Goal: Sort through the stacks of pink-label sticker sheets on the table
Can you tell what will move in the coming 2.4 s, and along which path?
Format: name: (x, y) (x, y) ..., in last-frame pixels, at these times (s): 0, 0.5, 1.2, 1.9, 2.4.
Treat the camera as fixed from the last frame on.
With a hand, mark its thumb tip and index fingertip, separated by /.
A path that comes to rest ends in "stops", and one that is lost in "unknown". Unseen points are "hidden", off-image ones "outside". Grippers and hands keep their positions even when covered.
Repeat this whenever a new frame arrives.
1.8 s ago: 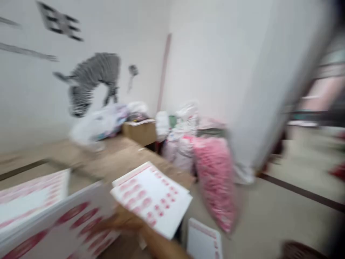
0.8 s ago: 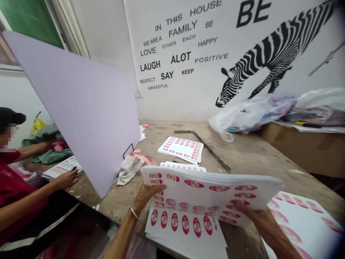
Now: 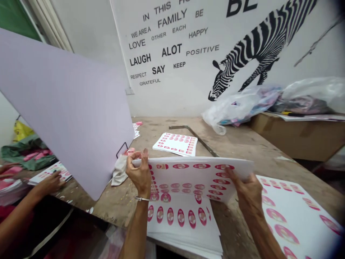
stack of pink oval-label sticker sheets: (186, 180) (186, 174) (185, 173) (187, 176) (186, 173)
left hand: (144, 150)/(140, 154) (142, 145)/(143, 148) (149, 159)/(146, 159) (154, 178)/(154, 179) (155, 174)/(156, 176)
right hand: (225, 166)/(231, 165) (232, 147)/(238, 142) (225, 158)/(228, 152) (220, 174)/(220, 174) (213, 179)/(210, 174)

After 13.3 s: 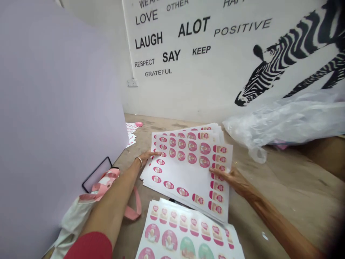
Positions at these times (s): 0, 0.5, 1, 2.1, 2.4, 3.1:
stack of pink round-and-oval sticker sheets: (186, 170) (287, 165) hidden hidden hidden hidden
left hand: (162, 154)/(161, 155) (192, 148)/(185, 137) unknown
right hand: (210, 170)/(209, 167) outside unknown

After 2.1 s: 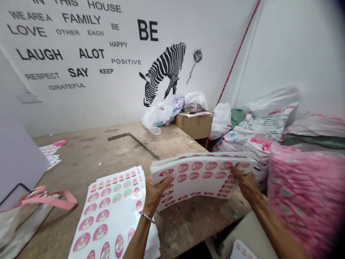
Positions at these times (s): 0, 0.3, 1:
left hand: (171, 178)/(167, 174) (173, 182)/(170, 178) (175, 185)/(172, 179)
right hand: (231, 168)/(233, 168) (240, 162)/(238, 157) (172, 184)/(169, 159)

